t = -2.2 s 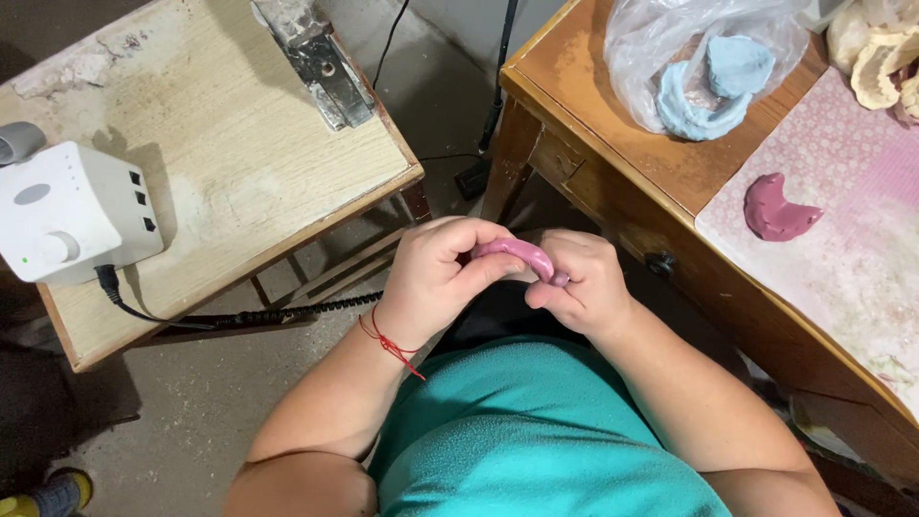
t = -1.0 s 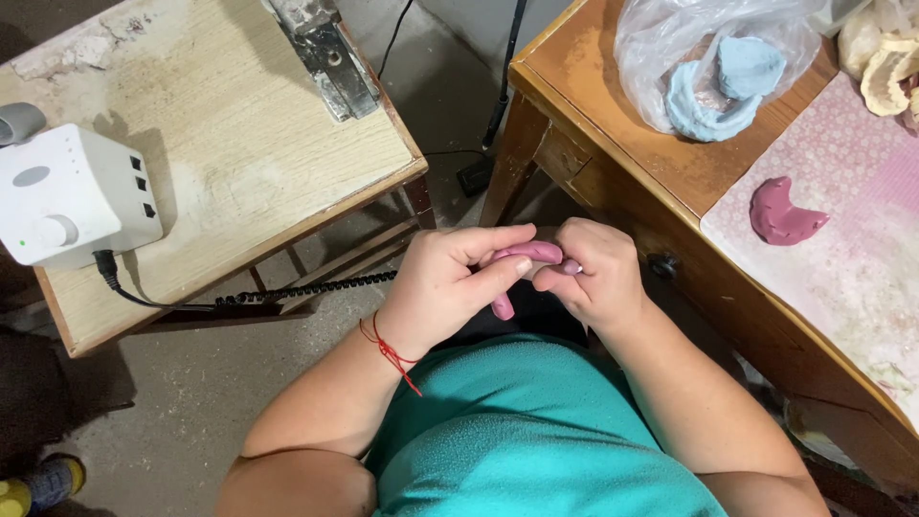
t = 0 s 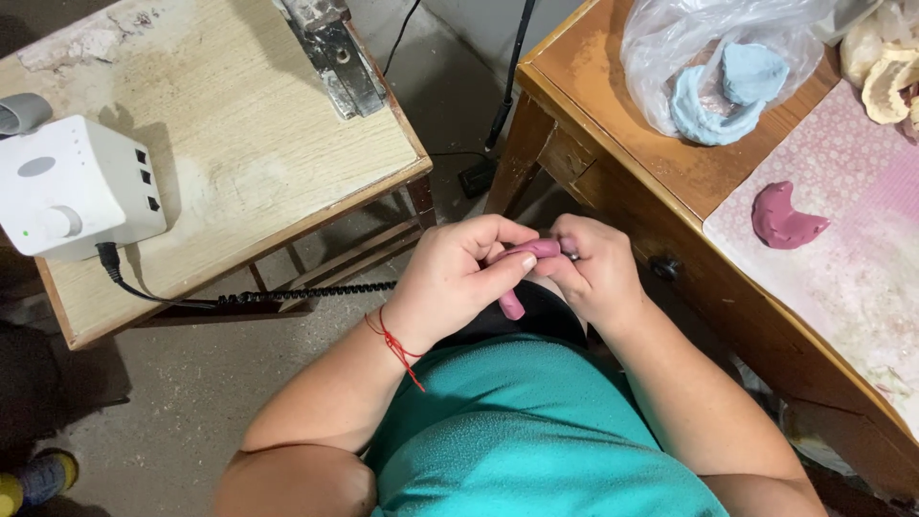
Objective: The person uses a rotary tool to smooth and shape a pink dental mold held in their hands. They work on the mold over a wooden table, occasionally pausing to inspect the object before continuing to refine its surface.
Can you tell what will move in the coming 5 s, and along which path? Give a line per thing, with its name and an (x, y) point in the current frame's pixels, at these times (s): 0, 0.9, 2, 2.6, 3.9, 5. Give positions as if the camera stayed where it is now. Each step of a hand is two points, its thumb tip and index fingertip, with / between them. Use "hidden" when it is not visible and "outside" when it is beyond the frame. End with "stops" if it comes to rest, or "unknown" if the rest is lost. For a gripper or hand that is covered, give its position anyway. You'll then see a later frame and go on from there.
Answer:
pink U-shaped dental mold: (520, 253) (523, 261) (536, 267) (549, 284) (531, 283) (517, 276)
corded rotary tool handpiece: (572, 251) (571, 251) (572, 270) (574, 278) (559, 275) (613, 262)
left hand: (530, 260)/(543, 241) (534, 266)/(544, 250) (565, 339)/(566, 201) (570, 356)/(580, 221) (560, 344)/(564, 216) (542, 326)/(556, 198)
right hand: (533, 270)/(557, 255) (532, 271)/(553, 254) (550, 299)/(543, 273) (543, 294)/(544, 288) (537, 291)/(543, 279) (557, 249)/(564, 243)

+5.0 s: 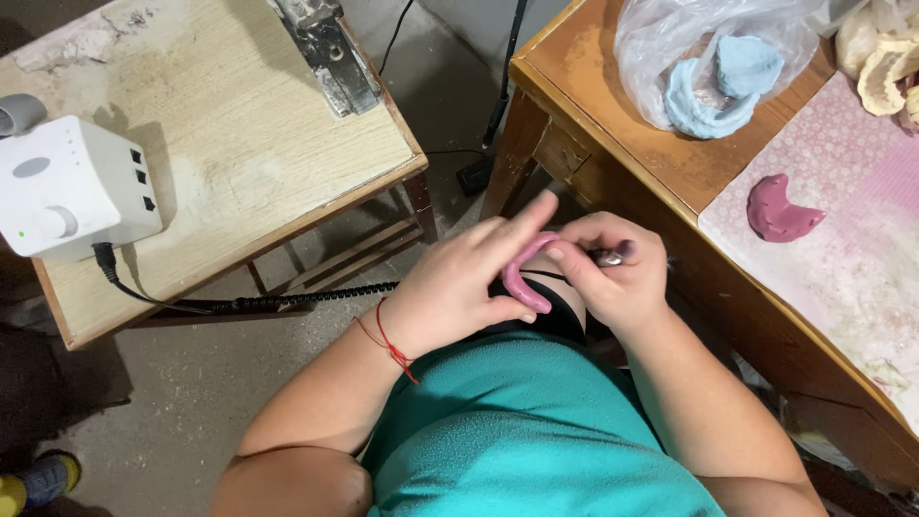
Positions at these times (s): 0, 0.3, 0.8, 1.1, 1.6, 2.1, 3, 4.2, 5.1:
pink U-shaped dental mold: (513, 271) (554, 242) (530, 271) (527, 279) (516, 274) (503, 253) (487, 259) (500, 240) (511, 244)
corded rotary tool handpiece: (609, 257) (642, 273) (615, 268) (606, 288) (590, 296) (553, 268) (566, 256) (531, 271) (540, 265)
left hand: (538, 321)/(550, 193) (530, 281)/(544, 244) (520, 284)/(528, 261) (520, 284)/(538, 249) (535, 315)/(534, 252) (519, 289)/(508, 268) (504, 276)/(507, 255) (508, 267)/(503, 257) (512, 259)/(502, 261)
right hand: (553, 244)/(560, 238) (580, 247)/(588, 236) (564, 252)/(560, 228) (550, 265)/(542, 257) (533, 276)/(535, 279) (505, 273)/(528, 258) (521, 270)/(545, 256) (502, 283)/(542, 270) (502, 279)/(540, 264)

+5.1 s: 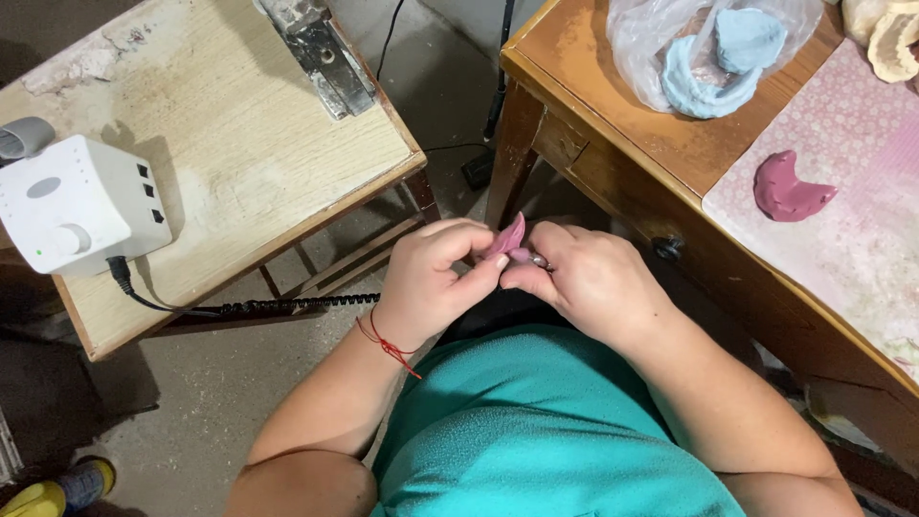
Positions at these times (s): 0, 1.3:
pink U-shaped dental mold: (507, 241) (321, 158)
corded rotary tool handpiece: (538, 260) (548, 240)
left hand: (509, 256)/(498, 258) (328, 176)/(306, 153)
right hand: (500, 276)/(539, 259) (515, 262)/(546, 256)

